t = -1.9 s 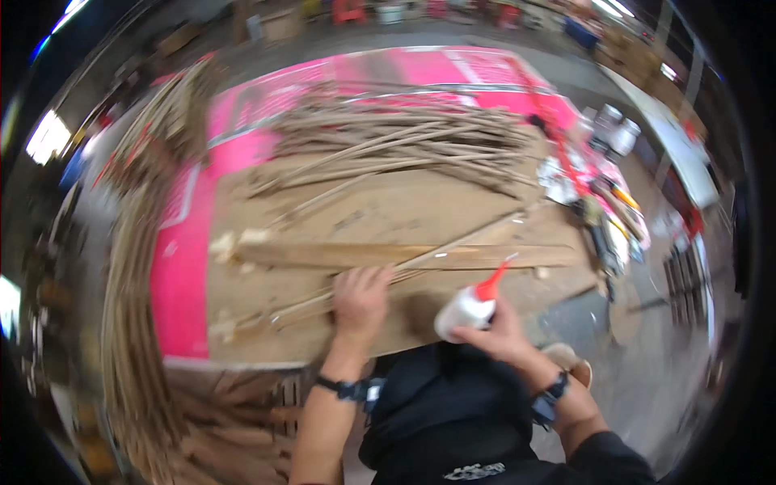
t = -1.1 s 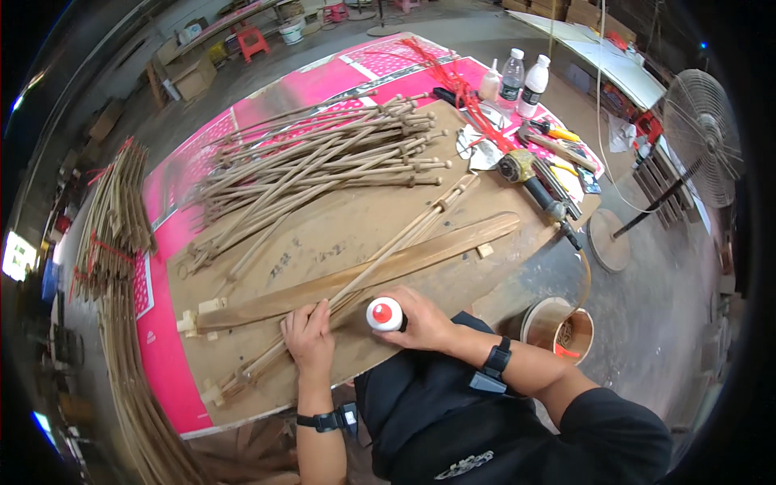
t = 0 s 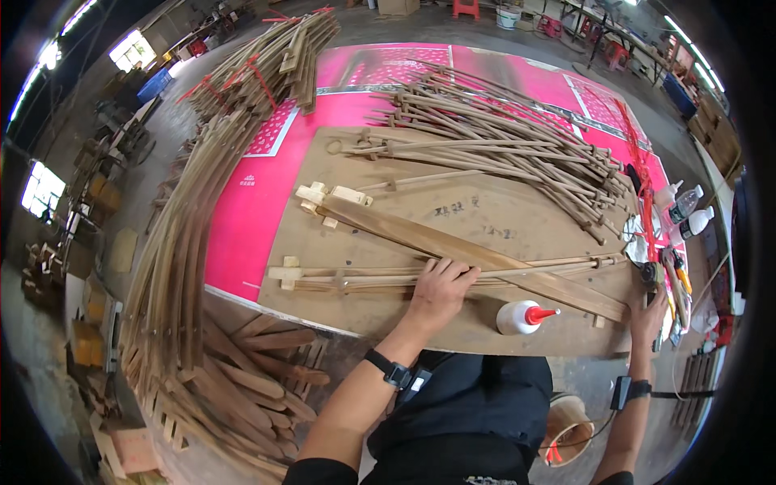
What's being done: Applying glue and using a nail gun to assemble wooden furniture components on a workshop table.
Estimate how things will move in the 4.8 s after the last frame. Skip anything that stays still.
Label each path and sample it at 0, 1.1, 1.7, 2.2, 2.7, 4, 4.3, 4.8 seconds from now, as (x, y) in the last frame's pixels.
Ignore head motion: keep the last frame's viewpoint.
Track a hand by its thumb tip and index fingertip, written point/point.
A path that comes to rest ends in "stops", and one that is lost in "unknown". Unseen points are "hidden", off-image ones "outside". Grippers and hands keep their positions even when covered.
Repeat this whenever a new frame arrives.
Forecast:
yellow pneumatic nail gun: (652, 285) (618, 277) (580, 270) (569, 265) (565, 266) (652, 283) (656, 288) (656, 288)
left hand: (470, 282)/(477, 271) (463, 282)/(470, 273) (467, 284)/(474, 273) (468, 283)/(474, 272) (469, 282)/(476, 273) (459, 273)/(458, 255) (446, 193)/(443, 180) (453, 156)/(450, 145)
right hand: (643, 300)/(661, 282) (604, 297)/(607, 286) (571, 296)/(575, 292) (561, 294)/(564, 289) (558, 292)/(561, 284) (646, 310)/(660, 281) (625, 308)/(636, 286) (492, 350)/(506, 311)

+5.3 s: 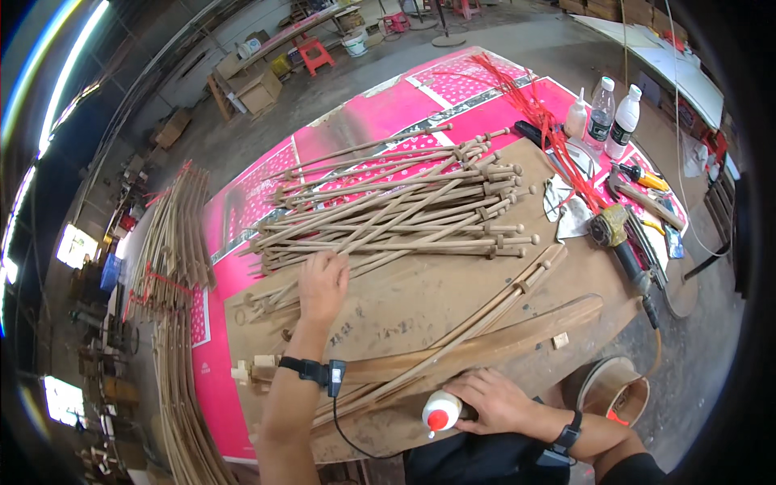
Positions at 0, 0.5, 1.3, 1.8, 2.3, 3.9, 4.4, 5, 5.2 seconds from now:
white glue bottle with red nozzle: (441, 412) (443, 411) (442, 410) (440, 410) (445, 409) (456, 402) (454, 403) (440, 407) (445, 406)
wooden rod with knob and collars: hidden hidden (381, 257) (411, 305) (367, 231) (390, 357) (392, 355) (414, 354) (428, 351)
left hand: (345, 271)/(343, 255) (348, 265)/(344, 251) (344, 271)/(345, 263) (361, 309)/(369, 299) (339, 274)/(344, 262) (394, 365)/(402, 352) (396, 364)/(403, 352) (376, 367)/(382, 358) (381, 365)/(384, 356)
right hand: (453, 423)/(446, 389) (452, 421)/(447, 388) (449, 420)/(444, 387) (448, 424)/(442, 391) (458, 416)/(452, 383) (473, 408)/(473, 376) (472, 410)/(473, 377) (452, 418)/(446, 380) (456, 415)/(450, 376)

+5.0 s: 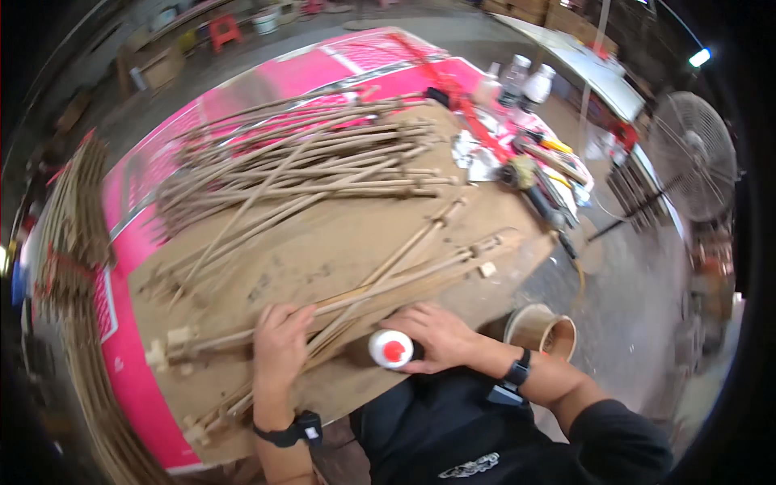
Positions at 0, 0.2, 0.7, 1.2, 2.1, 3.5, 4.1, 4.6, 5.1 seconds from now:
white glue bottle with red nozzle: (392, 349) (390, 349) (473, 339) (554, 290) (535, 271) (528, 263) (474, 303) (446, 301) (441, 296)
wooden rod with knob and collars: (346, 302) (359, 297) (355, 297) (359, 290) (352, 290) (352, 292) (344, 294) (340, 298) (339, 298)
right hand: (399, 367)/(384, 325) (402, 364)/(387, 322) (486, 358)/(486, 324) (554, 303)/(564, 279) (531, 284)/(550, 253) (530, 268)/(543, 244) (488, 316)/(476, 282) (447, 317)/(465, 277) (439, 315)/(458, 271)

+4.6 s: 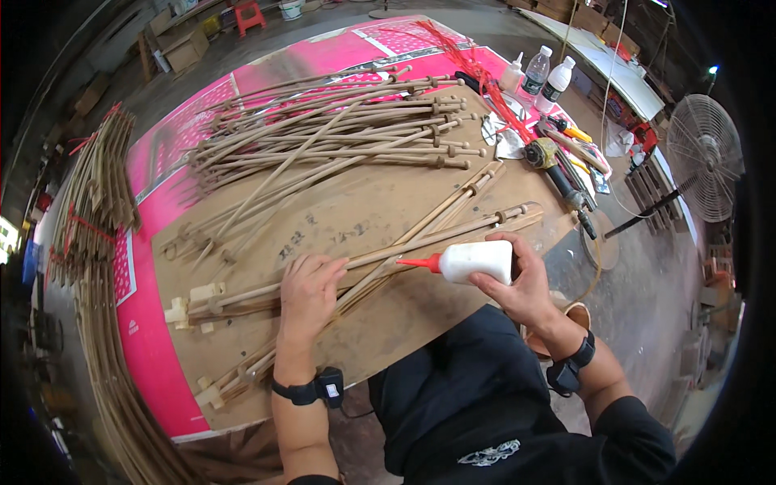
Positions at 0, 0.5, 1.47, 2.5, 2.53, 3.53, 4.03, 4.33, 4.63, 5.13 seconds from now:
white glue bottle with red nozzle: (470, 263) (465, 258) (453, 271) (243, 305) (243, 306) (299, 298) (496, 308) (445, 318) (426, 320) (426, 320)
wooden rod with knob and collars: (366, 259) (365, 259) (352, 262) (345, 247) (343, 248) (307, 265) (348, 261) (382, 251) (382, 256) (381, 259)
left hand: (340, 274)/(343, 262) (343, 273)/(344, 262) (348, 271)/(350, 260) (365, 268)/(358, 234) (367, 266)/(361, 231) (368, 268)/(366, 247) (353, 268)/(358, 256) (337, 273)/(343, 261) stops
right hand: (471, 279)/(488, 241) (464, 276)/(482, 234) (463, 288)/(471, 241) (277, 312)/(263, 272) (279, 308)/(267, 268) (333, 307)/(341, 258) (496, 335)/(480, 286) (425, 341)/(429, 303) (410, 339)/(412, 301) (460, 339)/(447, 287)

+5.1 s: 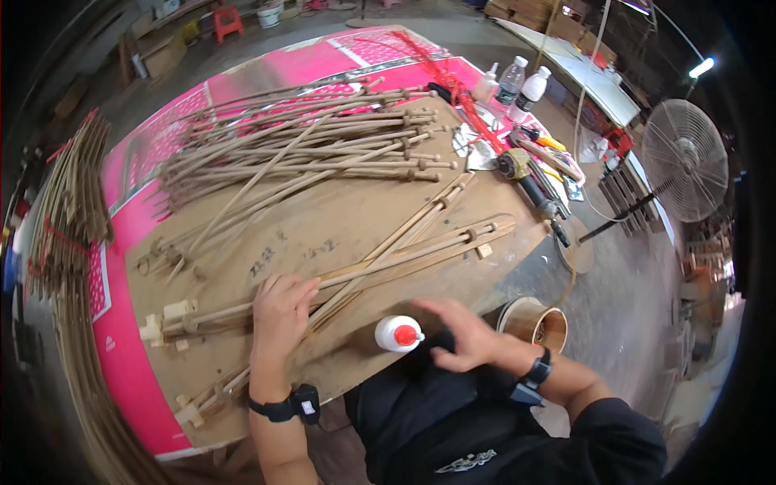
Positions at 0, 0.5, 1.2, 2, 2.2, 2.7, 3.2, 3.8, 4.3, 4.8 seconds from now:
yellow pneumatic nail gun: (526, 177) (524, 174) (534, 149) (411, 242) (407, 242) (412, 242) (408, 243) (409, 245) (526, 181) (523, 187)
left hand: (312, 294)/(315, 283) (317, 293)/(319, 284) (325, 293)/(326, 279) (322, 294)/(323, 282) (322, 295)/(321, 282) (323, 294)/(323, 281) (321, 293)/(322, 281) (322, 294)/(323, 282) (320, 292)/(320, 281) (324, 329)/(303, 270)
right hand: (434, 352)/(419, 301) (530, 214)/(542, 184) (536, 166)/(540, 160) (425, 271)/(415, 254) (424, 271)/(415, 255) (427, 276)/(417, 255) (426, 271)/(413, 254) (436, 273)/(414, 251) (538, 208)/(528, 192) (518, 221)/(517, 183)

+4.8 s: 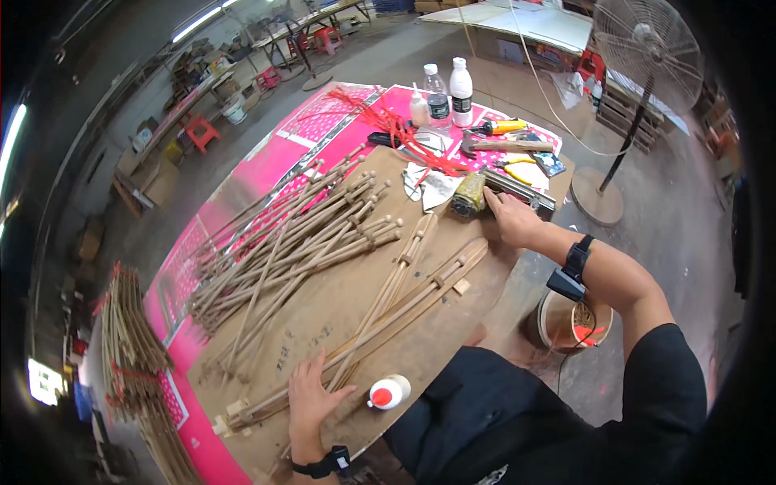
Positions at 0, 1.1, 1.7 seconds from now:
yellow pneumatic nail gun: (487, 196) (506, 199) (506, 199)
wooden rod with knob and collars: (363, 339) (322, 402) (430, 398)
crossed wooden slat assembly: (367, 343) (324, 377) (417, 385)
left hand: (354, 392)/(320, 351) (317, 453)/(265, 418) (391, 464)/(339, 443)
right hand: (505, 226)/(489, 188) (461, 374)/(448, 361) (445, 462)/(413, 441)

